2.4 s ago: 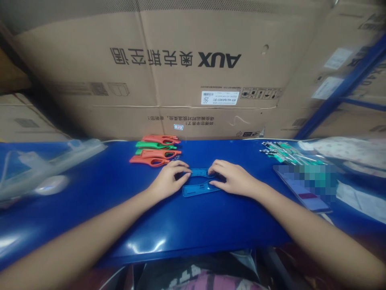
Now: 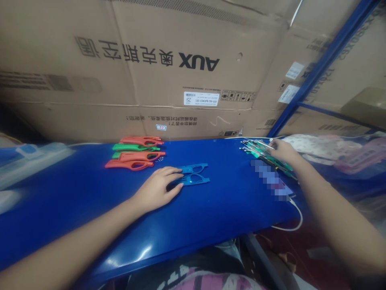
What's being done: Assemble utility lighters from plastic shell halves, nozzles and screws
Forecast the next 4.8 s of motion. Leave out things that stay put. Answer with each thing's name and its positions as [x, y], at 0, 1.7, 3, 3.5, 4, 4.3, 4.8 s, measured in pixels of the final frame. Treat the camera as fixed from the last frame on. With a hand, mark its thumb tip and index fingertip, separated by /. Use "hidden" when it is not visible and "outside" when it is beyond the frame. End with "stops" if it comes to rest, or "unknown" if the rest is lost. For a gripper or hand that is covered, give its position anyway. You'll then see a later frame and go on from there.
metal nozzle with green tip and wires: hidden [259, 148] [261, 145] [257, 135] [234, 151] [215, 166] [203, 170]
right hand: [266, 149]/[268, 149] [259, 150]/[261, 152] [263, 147]/[264, 149] [261, 139]/[261, 142] [238, 156]/[238, 159] [214, 169]/[209, 169] [202, 172]/[197, 172]

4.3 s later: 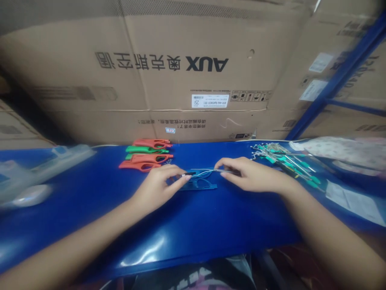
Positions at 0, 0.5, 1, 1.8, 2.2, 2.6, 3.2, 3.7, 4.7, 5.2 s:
metal nozzle with green tip and wires: [222, 171] [211, 175] [212, 169] [206, 179] [207, 181] [206, 176] [207, 178] [210, 183] [212, 187] [212, 186]
left hand: [189, 177]/[189, 182] [185, 185]/[189, 176] [181, 192]/[186, 182] [184, 187]/[187, 182] [183, 185]/[186, 182] [181, 182]/[185, 178] [182, 183]/[187, 180] [183, 186]/[189, 183] [184, 189]/[190, 184] [185, 190]/[190, 184]
right hand: [221, 174]/[216, 174] [210, 177]/[204, 176] [215, 169]/[215, 171] [206, 181]/[203, 180] [206, 186]/[201, 183] [208, 184]/[202, 177] [210, 182]/[205, 179] [211, 184]/[206, 185] [213, 187]/[208, 190] [210, 188]/[209, 189]

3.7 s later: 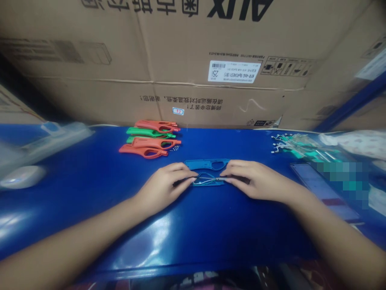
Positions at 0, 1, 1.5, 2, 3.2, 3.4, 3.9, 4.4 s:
right hand: [228, 180]/[220, 180] [229, 184]/[222, 186] [226, 184]/[224, 185] [220, 183]/[228, 185] [217, 177]/[216, 182] [219, 180]/[212, 183] [217, 184]/[210, 185] [216, 186]/[211, 187]

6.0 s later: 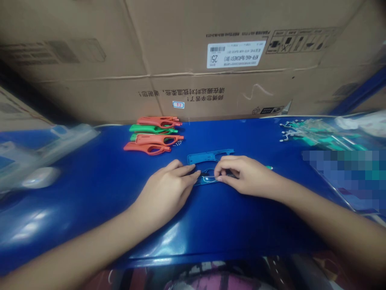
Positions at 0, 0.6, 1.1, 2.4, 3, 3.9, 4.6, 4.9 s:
left hand: [197, 182]/[202, 174] [198, 180]/[206, 178] [193, 188]/[204, 176] [196, 188]/[206, 180] [189, 187]/[206, 174] [185, 187]/[205, 183] [189, 185]/[200, 178] [191, 185]/[201, 173]

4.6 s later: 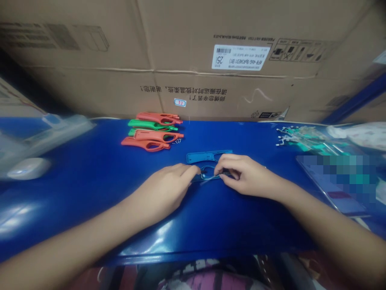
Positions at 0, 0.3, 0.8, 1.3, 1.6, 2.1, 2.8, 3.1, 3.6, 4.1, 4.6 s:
small green plastic trigger: hidden hidden hidden hidden hidden hidden [223, 153] [226, 155] [215, 166] [217, 168] [210, 179]
left hand: [188, 183]/[199, 177] [190, 183]/[200, 172] [196, 182]/[203, 177] [194, 182]/[204, 177] [194, 181]/[203, 177] [194, 181]/[203, 178] [195, 183]/[206, 168] [196, 181]/[207, 169] [204, 184]/[205, 174] [202, 183]/[214, 170] [207, 185]/[208, 179]
right hand: [224, 175]/[216, 177] [224, 176]/[215, 176] [262, 144]/[254, 137] unknown

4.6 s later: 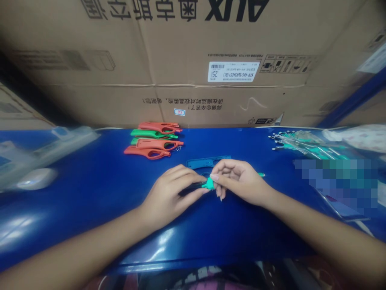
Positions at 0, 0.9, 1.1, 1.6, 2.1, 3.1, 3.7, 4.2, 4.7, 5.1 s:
small green plastic trigger: [209, 184] [210, 176] [210, 175] [210, 179] [207, 180] [204, 181] stops
left hand: [206, 191]/[207, 185] [199, 190]/[201, 184] [197, 188]/[199, 186] [197, 188]/[200, 190] [198, 192]/[201, 193] [194, 190]/[198, 182] [195, 191]/[197, 182] [193, 191]/[200, 181] [195, 190]/[204, 180] [195, 189]/[199, 176]
right hand: [210, 178]/[213, 178] [215, 176]/[216, 181] [216, 177]/[216, 180] [217, 181]/[216, 184] [216, 182]/[213, 183] [214, 183]/[211, 186] [213, 184]/[210, 188] [214, 187]/[210, 189] stops

